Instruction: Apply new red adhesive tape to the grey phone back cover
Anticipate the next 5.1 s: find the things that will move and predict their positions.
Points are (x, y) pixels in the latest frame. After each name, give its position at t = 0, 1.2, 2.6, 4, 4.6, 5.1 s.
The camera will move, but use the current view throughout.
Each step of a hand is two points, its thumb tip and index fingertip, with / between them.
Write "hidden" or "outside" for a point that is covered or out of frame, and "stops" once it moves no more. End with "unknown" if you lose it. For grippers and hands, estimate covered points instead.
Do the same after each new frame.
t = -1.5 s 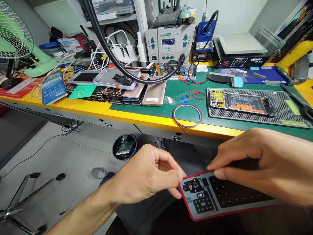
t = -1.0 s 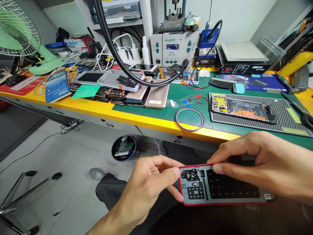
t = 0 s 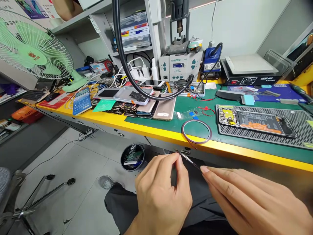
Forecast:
grey phone back cover: (201, 171) (199, 167) (213, 195) (190, 195) (190, 191) (177, 171)
left hand: (175, 160)/(181, 158) (177, 154)/(183, 161) (179, 165)/(180, 180) (173, 171)/(179, 189) (173, 168)/(180, 180) (172, 169)/(181, 168)
right hand: (221, 183)/(203, 176) (222, 183)/(203, 173) (203, 166)/(198, 169) (181, 165)/(178, 171) (182, 167)/(177, 170) (183, 169)/(177, 167)

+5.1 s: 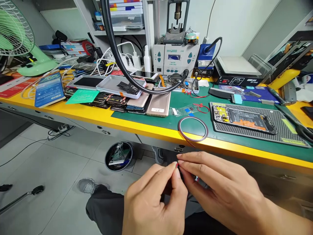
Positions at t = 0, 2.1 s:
grey phone back cover: (180, 175) (88, 155)
left hand: (175, 173)/(184, 171) (46, 174)/(60, 170)
right hand: (186, 172)/(179, 171) (122, 183)/(124, 172)

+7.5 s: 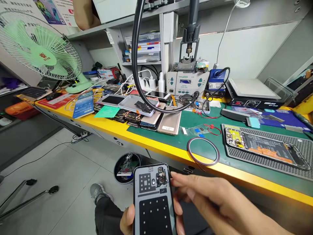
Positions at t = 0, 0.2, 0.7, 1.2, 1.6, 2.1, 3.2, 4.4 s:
grey phone back cover: (154, 206) (156, 210) (166, 211) (177, 220) (184, 231) (151, 197) (133, 174) (137, 184)
left hand: (127, 202)/(175, 212) (131, 208)/(184, 216) (144, 217)/(188, 212) (156, 224)/(207, 233) (170, 234)/outside (122, 191)/(166, 189) (106, 186)/(124, 161) (108, 196)/(131, 159)
right hand: (189, 194)/(168, 176) (177, 170)/(176, 181) (178, 177)/(183, 185) (182, 171)/(176, 167) (164, 188)/(178, 202) unknown

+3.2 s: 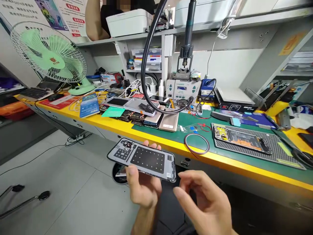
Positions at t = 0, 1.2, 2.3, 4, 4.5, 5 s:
grey phone back cover: (143, 159) (151, 161) (156, 149) (150, 96) stops
roll of thin red adhesive tape: (197, 143) (197, 143) (197, 143) (197, 143) (197, 143) (191, 128)
left hand: (127, 162)/(137, 147) (131, 165)/(145, 142) (151, 133)/(167, 137) (157, 121)/(156, 120) (181, 155)/(200, 151) (186, 134)/(193, 132)
right hand: (177, 182)/(178, 182) (192, 166)/(183, 181) unknown

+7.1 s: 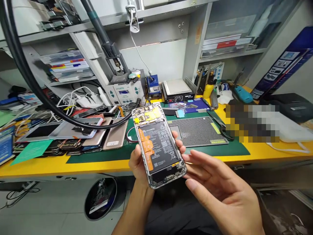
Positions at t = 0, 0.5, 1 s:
opened phone with exposed battery: (157, 144) (162, 145) (166, 146)
left hand: (138, 145)/(172, 134) (146, 145)/(172, 133) (150, 149)/(179, 137)
right hand: (188, 177)/(192, 155) (192, 162)/(186, 158) (188, 155)/(188, 168)

